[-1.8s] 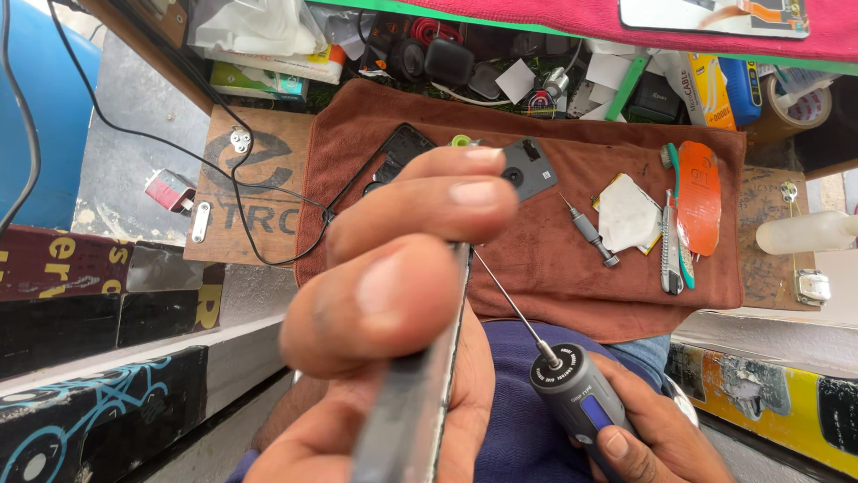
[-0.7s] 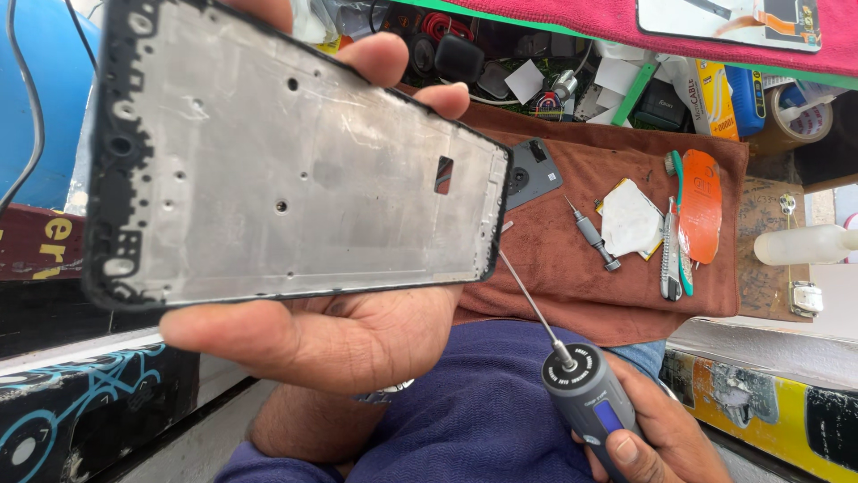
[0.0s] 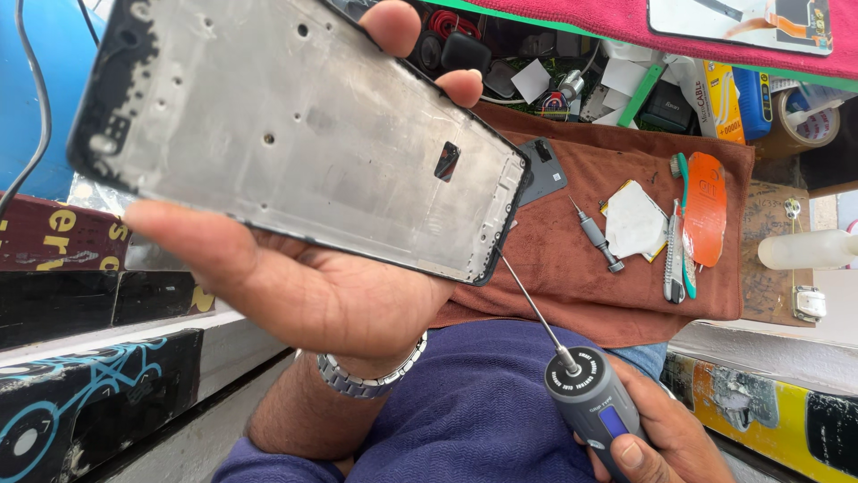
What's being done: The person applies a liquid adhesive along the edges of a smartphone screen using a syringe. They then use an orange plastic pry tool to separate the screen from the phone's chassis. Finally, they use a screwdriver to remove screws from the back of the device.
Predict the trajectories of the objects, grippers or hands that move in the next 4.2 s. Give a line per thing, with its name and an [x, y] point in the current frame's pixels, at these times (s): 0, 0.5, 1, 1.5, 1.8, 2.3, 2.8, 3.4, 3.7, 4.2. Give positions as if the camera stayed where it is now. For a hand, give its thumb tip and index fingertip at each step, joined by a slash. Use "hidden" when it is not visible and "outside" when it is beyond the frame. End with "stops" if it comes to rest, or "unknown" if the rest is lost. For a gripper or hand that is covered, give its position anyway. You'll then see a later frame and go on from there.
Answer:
black and silver phone chassis: [328, 148] [331, 159] [332, 164] [343, 152] [359, 146] [361, 144] [405, 186] [401, 185] [396, 181] [425, 278]
gray electric rotary tool with long metal bit: [594, 398] [596, 396] [597, 393] [599, 392] [604, 387] [598, 387] stops
left hand: [140, 233]/[265, 47] [124, 190]/[295, 39] [101, 205]/[304, 36] [100, 218]/[321, 29] [111, 233]/[330, 25] [94, 258]/[331, 17] [124, 297]/[358, 18] unknown
right hand: [627, 433]/[591, 367] [631, 432]/[594, 361] [638, 431]/[594, 357] [639, 426]/[593, 357] [642, 418]/[597, 353] [636, 420]/[592, 356] [634, 425]/[588, 359] [635, 420]/[592, 354] [638, 421]/[594, 355] [630, 418]/[592, 354]

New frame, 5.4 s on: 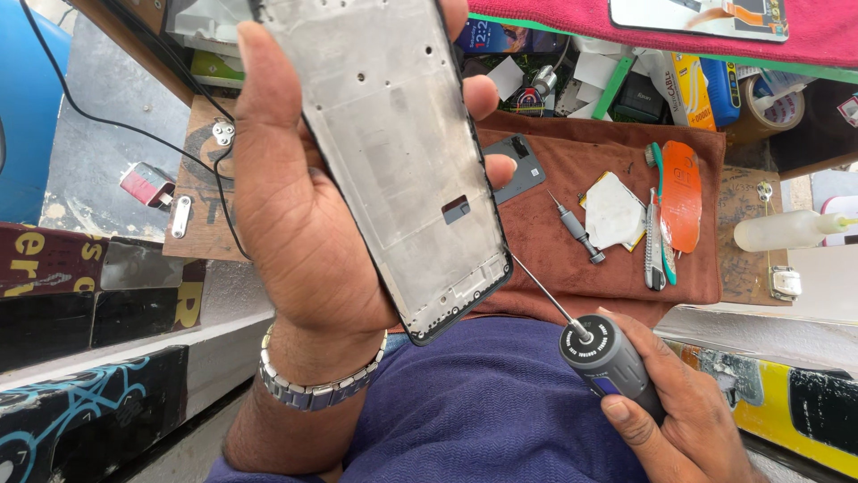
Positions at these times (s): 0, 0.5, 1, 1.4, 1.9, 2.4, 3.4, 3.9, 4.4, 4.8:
black and silver phone chassis: [395, 148] [426, 155] [448, 162] [460, 172] [474, 176] [482, 181] [499, 194] [502, 200] [512, 203] [517, 206]
gray electric rotary tool with long metal bit: [607, 364] [601, 362] [597, 360] [596, 358] [598, 353] [597, 347] [597, 345] [598, 339] stops
left hand: [223, 63]/[390, 31] [289, 59]/[433, 48] [322, 57]/[462, 48] [346, 66]/[475, 57] [362, 72]/[491, 68] [376, 79]/[500, 75] [403, 98]/[533, 83] [408, 117]/[534, 101] [421, 116]/[539, 115] [428, 116]/[539, 114]
right hand: [606, 397]/[613, 316] [602, 395]/[609, 318] [597, 394]/[604, 317] [595, 392]/[607, 316] [595, 386]/[610, 311] [594, 382]/[609, 305] [597, 378]/[610, 305] [593, 374]/[609, 302] stops

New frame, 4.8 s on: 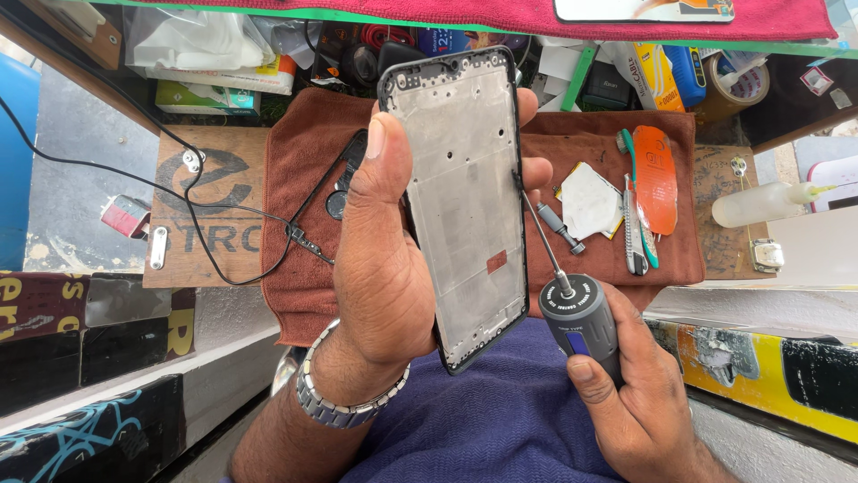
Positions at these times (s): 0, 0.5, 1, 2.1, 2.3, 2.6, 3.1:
black and silver phone chassis: [464, 208] [452, 201] [458, 207] [482, 230] [488, 235] [497, 238] [504, 245]
gray electric rotary tool with long metal bit: [579, 322] [572, 322] [573, 319] [589, 315] [594, 313] [598, 308] [610, 297]
left hand: [361, 130]/[475, 114] [351, 147]/[436, 115] [365, 146]/[437, 105] [406, 133]/[495, 112] [418, 135]/[507, 113] [432, 138]/[522, 120] [450, 152]/[529, 133]
right hand: [574, 357]/[586, 287] [568, 356]/[584, 285] [569, 355]/[585, 283] [583, 350]/[603, 280] [586, 350]/[606, 280] [592, 345]/[616, 274] [598, 329]/[637, 259]

